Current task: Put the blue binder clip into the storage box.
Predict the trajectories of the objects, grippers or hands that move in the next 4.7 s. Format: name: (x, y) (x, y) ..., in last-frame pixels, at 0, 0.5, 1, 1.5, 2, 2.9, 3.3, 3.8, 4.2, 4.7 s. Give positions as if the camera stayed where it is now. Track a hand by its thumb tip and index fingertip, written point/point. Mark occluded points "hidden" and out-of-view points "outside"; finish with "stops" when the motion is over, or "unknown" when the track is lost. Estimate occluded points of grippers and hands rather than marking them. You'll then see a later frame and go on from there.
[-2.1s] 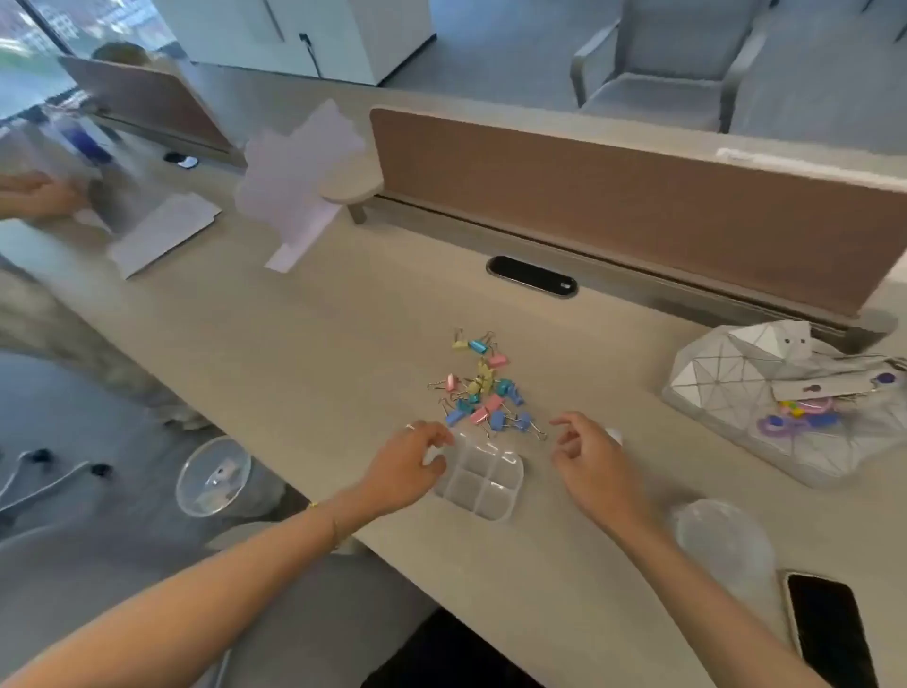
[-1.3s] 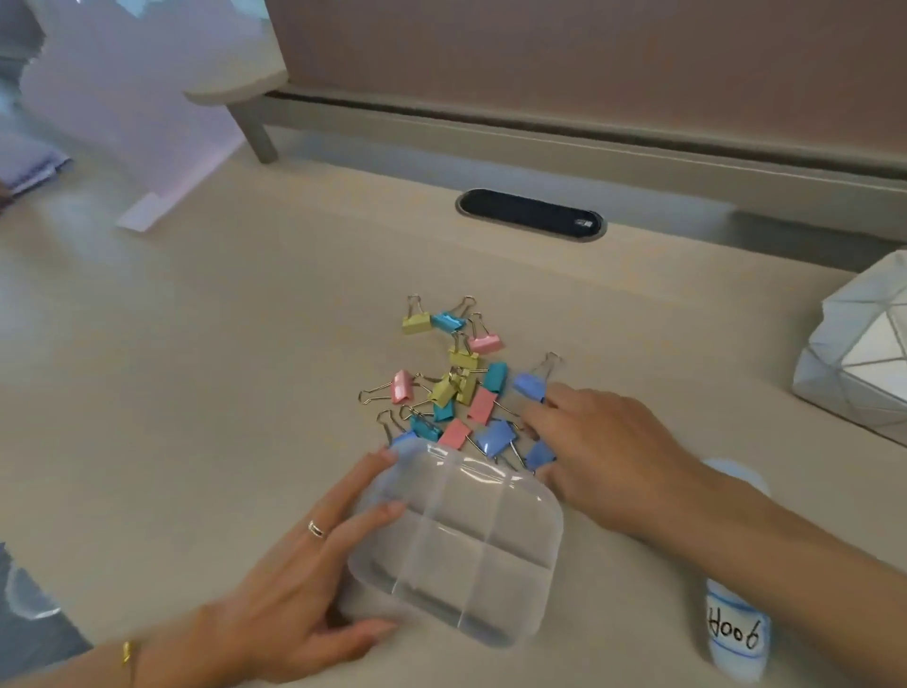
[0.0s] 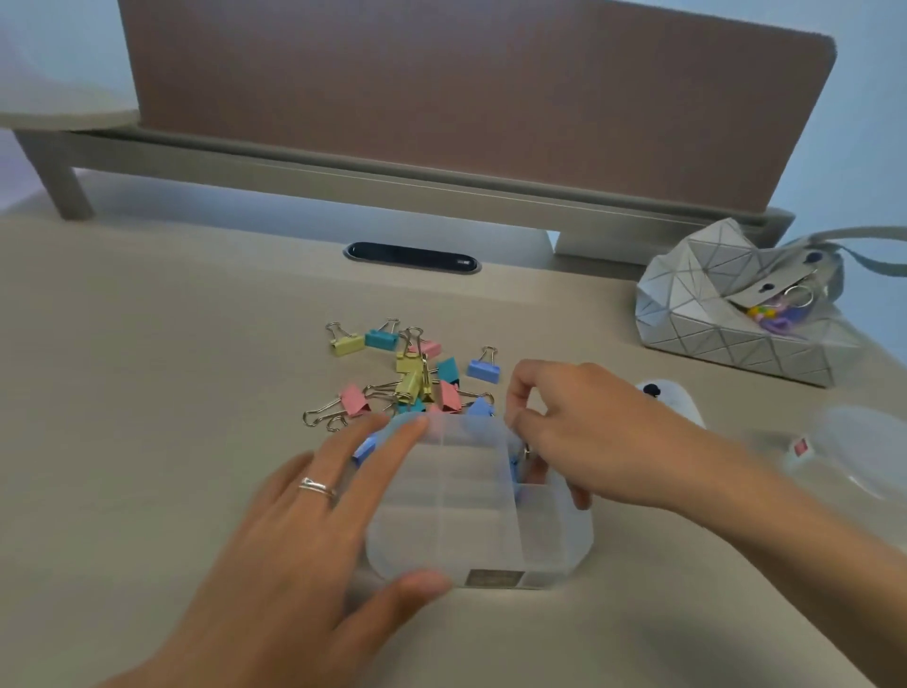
blue binder clip: (479, 409) (472, 369) (524, 344) (560, 377) (533, 466) (527, 473) (552, 476) stops
blue binder clip: (366, 448) (366, 448) (366, 448) (366, 448) (366, 448) (355, 445) (469, 336) (598, 420) (536, 464) (544, 485)
left hand: (444, 549)/(423, 417) (461, 314)/(472, 321) (505, 353)/(508, 337) (562, 359)/(543, 362) (448, 331)/(444, 346) (354, 460)/(354, 438) (459, 362)/(493, 322) (544, 417)/(558, 419) (515, 408)/(536, 410) (485, 383)/(515, 391)
right hand: (520, 408)/(513, 427) (445, 405)/(481, 398) (530, 347)/(514, 328) (514, 390)/(535, 383) (544, 468)/(522, 457) (552, 433)/(518, 457) (530, 333)/(510, 324) (637, 391)/(634, 403) (578, 433)/(563, 448) (552, 394)/(548, 414)

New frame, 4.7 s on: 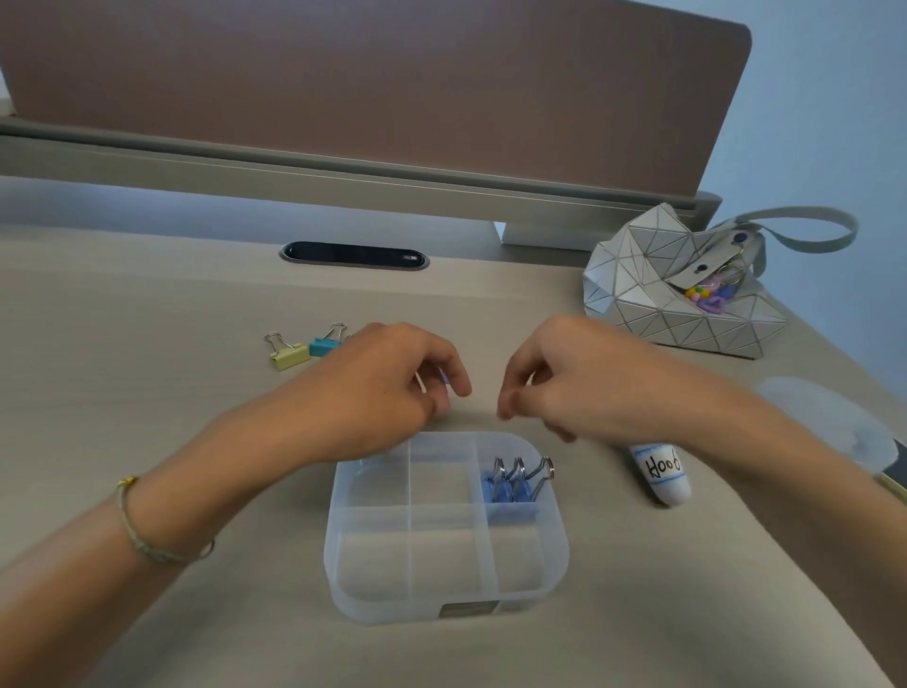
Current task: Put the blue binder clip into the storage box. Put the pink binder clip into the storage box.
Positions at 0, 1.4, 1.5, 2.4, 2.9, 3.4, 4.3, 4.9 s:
blue binder clip: (444, 376) (507, 454) (510, 463) (494, 479) stops
pink binder clip: (402, 404) (402, 404) (402, 404) (402, 404) (402, 404) hidden hidden (424, 489)
teal binder clip: (342, 443) (342, 443) (342, 443) (332, 430) (327, 422) (376, 503) (378, 516) (378, 516)
left hand: (439, 390)/(471, 396) (450, 370)/(453, 343) (409, 345)/(407, 334) (376, 418)/(379, 413) (336, 376)/(347, 370) (399, 459)/(393, 448) (401, 453)/(423, 451) (349, 416)/(349, 426)
right hand: (508, 396)/(505, 417) (518, 410)/(516, 416) (512, 421)/(508, 426) (482, 395)/(470, 408) (459, 384)/(442, 402) (450, 378)/(439, 395) (459, 407)/(474, 398) (464, 442)/(460, 464)

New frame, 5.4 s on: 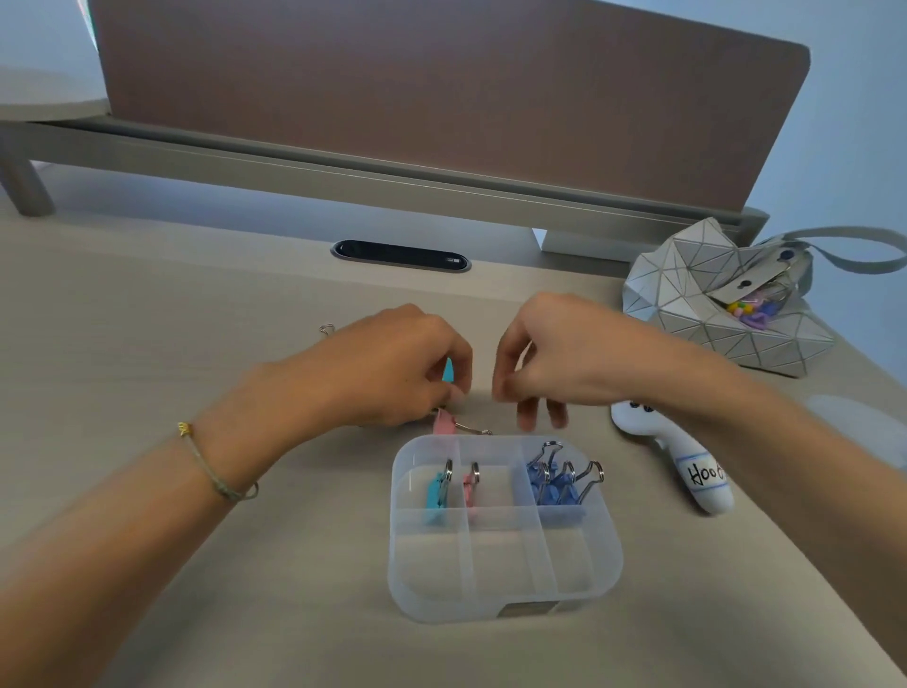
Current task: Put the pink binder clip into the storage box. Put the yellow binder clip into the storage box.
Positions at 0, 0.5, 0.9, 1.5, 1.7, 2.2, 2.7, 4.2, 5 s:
pink binder clip: (444, 424) (441, 421) (436, 401) (509, 478) (489, 494) stops
pink binder clip: (348, 399) (348, 399) (348, 399) (348, 399) (345, 404) (347, 341) (515, 447) (504, 492) (504, 492)
left hand: (460, 386)/(469, 388) (448, 421)/(447, 410) (439, 397)/(440, 390) (390, 345)/(373, 342) (371, 409)/(344, 382) (414, 327)/(405, 330) (441, 260)/(434, 318) (410, 413)/(414, 416) (417, 444)/(404, 400)
right hand: (497, 389)/(497, 402) (465, 417)/(477, 422) (486, 405)/(477, 399) (534, 436)/(528, 452) (499, 465)/(504, 477) (466, 345)/(477, 335) (534, 407)/(526, 428) (432, 381)/(426, 375) (408, 378)/(409, 371)

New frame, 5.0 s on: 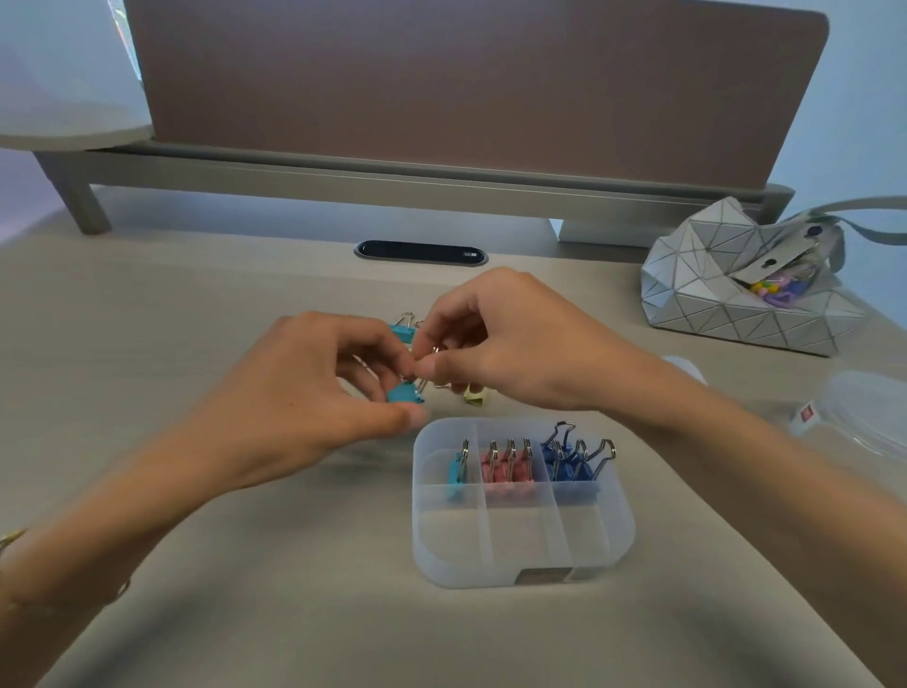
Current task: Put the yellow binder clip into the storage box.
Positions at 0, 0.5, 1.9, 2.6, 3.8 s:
teal binder clip: (405, 393) (445, 477) (417, 452) stops
yellow binder clip: (475, 396) hidden (492, 389) (470, 517) (469, 510)
yellow binder clip: (397, 366) (397, 366) (397, 366) (397, 366) (487, 321)
left hand: (428, 419)/(416, 380) (416, 422)/(433, 436) (510, 327)/(494, 331) (417, 341)/(408, 348) (496, 311)/(515, 314)
right hand: (420, 361)/(421, 355) (423, 453)/(429, 437) (464, 367)/(483, 368) (455, 449)/(473, 474) (509, 375)/(508, 336)

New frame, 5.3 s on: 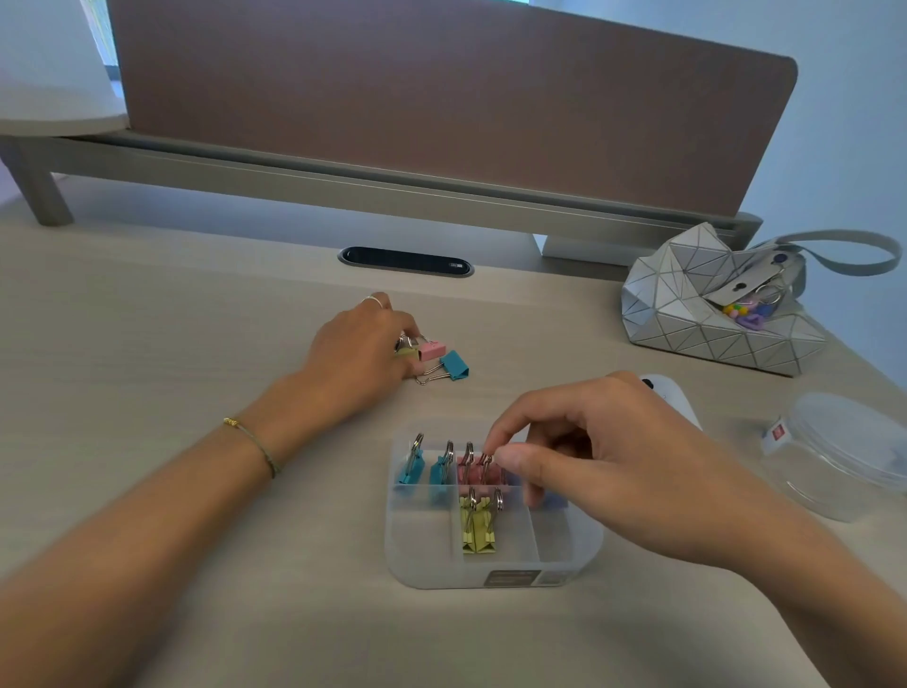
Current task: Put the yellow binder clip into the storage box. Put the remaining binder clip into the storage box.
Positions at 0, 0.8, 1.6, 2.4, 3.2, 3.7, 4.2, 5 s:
teal binder clip: (453, 365) (453, 365) (453, 365) (428, 362) (444, 366) (432, 460) (421, 474) (421, 474)
yellow binder clip: (407, 350) (512, 324) (511, 528) (504, 532) stops
left hand: (426, 358)/(414, 332) (505, 305)/(526, 323) (438, 315)/(448, 326) (416, 366)/(434, 326) (460, 352)/(452, 379) (427, 416)/(421, 437) (411, 384)/(410, 408) (367, 337)/(381, 340)
right hand: (497, 446)/(489, 462) (547, 339)/(551, 317) (504, 499)/(511, 494) (513, 459)/(504, 439) (459, 361)/(461, 357) (438, 400)/(438, 406) (419, 394)/(423, 410) (442, 405)/(412, 433)

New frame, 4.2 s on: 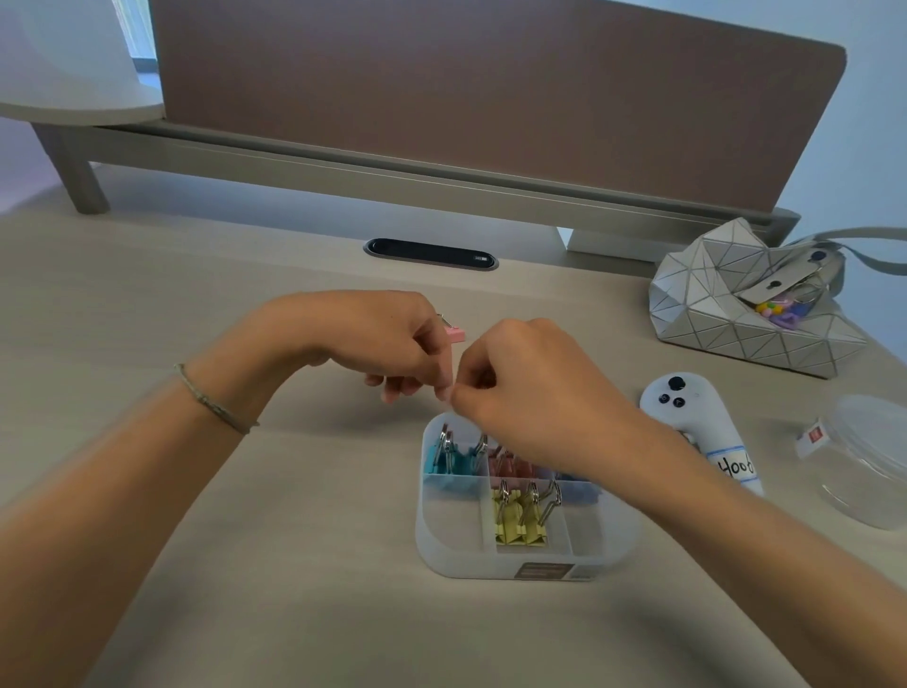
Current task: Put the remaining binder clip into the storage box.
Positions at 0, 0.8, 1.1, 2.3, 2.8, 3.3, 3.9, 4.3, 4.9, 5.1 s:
pink binder clip: (453, 335) (453, 335) (453, 335) (453, 335) (453, 335) (453, 335) (453, 335) (445, 332) (436, 330) (435, 318)
teal binder clip: hidden (411, 339) (405, 343) (470, 413) (460, 437) (462, 449) stops
yellow binder clip: hidden hidden hidden (363, 348) (373, 344) (427, 406) (526, 518) (516, 537) stops
left hand: (443, 375)/(443, 399) (397, 328)/(410, 332) (414, 346)/(416, 326) (407, 332)/(400, 333) (373, 349)/(384, 323) (424, 329)/(418, 312) (514, 309)/(511, 320) (488, 333)/(488, 341) (369, 320)/(390, 313) (383, 320)/(397, 307)
right hand: (453, 385)/(455, 401) (476, 397)/(444, 424) (498, 329)/(462, 328) (487, 375)/(472, 385) (468, 399)/(447, 409) (490, 318)/(480, 313) (548, 492)/(559, 503) (524, 529)/(552, 539) (417, 327)/(446, 307) (427, 328)/(440, 312)

